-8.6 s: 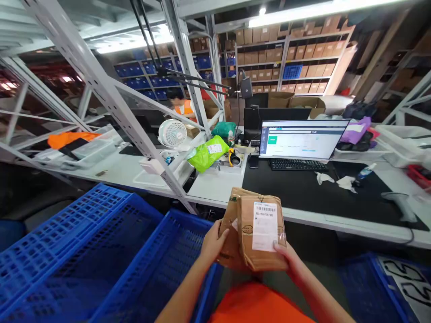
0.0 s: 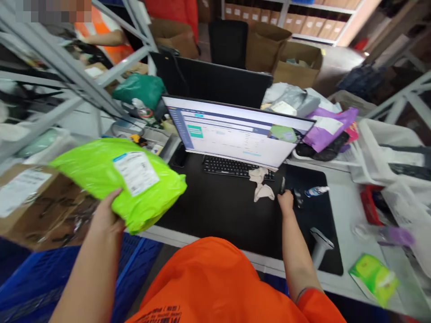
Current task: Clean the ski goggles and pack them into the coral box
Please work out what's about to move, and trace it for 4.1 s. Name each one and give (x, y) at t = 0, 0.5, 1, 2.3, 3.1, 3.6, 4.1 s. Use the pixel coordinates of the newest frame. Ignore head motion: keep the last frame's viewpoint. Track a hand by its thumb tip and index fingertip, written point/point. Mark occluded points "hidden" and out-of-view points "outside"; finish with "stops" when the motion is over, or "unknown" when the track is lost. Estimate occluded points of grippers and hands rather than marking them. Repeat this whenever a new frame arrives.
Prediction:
lime green plastic mailer bag: hidden (122, 178) (169, 208) (184, 215) (182, 213) (184, 212) (186, 213)
slim black utility knife: (283, 186) (277, 229) (266, 225) (278, 213) (275, 219) stops
right hand: (277, 190)/(282, 189) (273, 223)/(274, 221) (260, 233)/(266, 227) (278, 217)/(284, 209) (200, 246)/(208, 244) (165, 257)/(160, 228) (197, 243)/(198, 232)

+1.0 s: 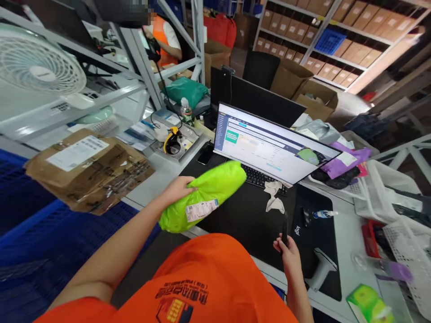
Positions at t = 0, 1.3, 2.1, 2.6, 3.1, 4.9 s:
lime green plastic mailer bag: (203, 196) (211, 206) (207, 204) (210, 204) (209, 206) (211, 209)
slim black utility knife: (285, 231) (292, 224) (288, 229) stops
left hand: (199, 189)/(195, 188) (192, 205)/(186, 207) (179, 178)/(176, 182) (192, 198)/(193, 186) (182, 184)/(183, 184) (203, 190)/(204, 196)
right hand: (277, 237)/(281, 234) (291, 227)/(296, 222) (221, 238)/(226, 238) (191, 240)/(190, 213) (219, 234)/(220, 225) (230, 232)/(225, 227)

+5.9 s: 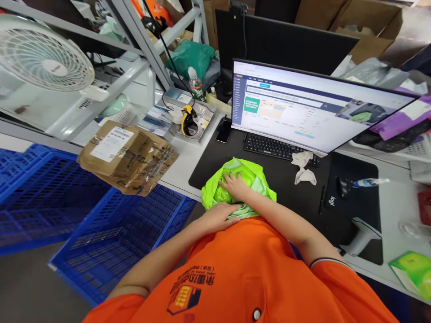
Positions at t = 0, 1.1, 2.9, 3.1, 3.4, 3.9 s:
lime green plastic mailer bag: (237, 188) (250, 188) (244, 179) (247, 183) (241, 182) (238, 184)
left hand: (239, 219)/(242, 207) (222, 177)/(226, 166) unknown
right hand: (233, 199)/(217, 183) (278, 194)/(279, 198) (264, 178)/(272, 171) unknown

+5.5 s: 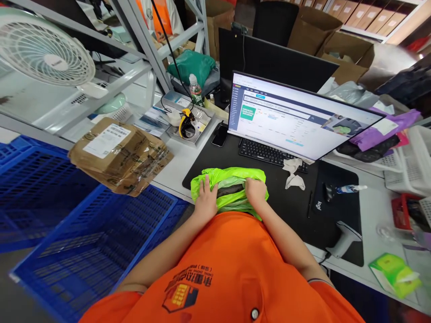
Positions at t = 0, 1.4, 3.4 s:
lime green plastic mailer bag: (229, 189) (232, 187) (239, 191)
gray fabric item with strap: (230, 189) (234, 188) (244, 175)
left hand: (211, 202)/(216, 184) (207, 193)/(215, 186) (224, 210)/(233, 214)
right hand: (247, 182)/(247, 186) (206, 190)/(206, 188) (237, 208)/(230, 191)

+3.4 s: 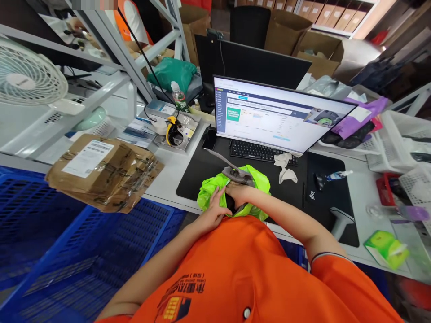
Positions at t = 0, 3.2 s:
lime green plastic mailer bag: (234, 192) (188, 176)
gray fabric item with strap: (237, 176) (210, 205)
left hand: (221, 213)/(231, 216) (220, 191)/(219, 182)
right hand: (234, 209)/(225, 193) (200, 187)/(194, 185)

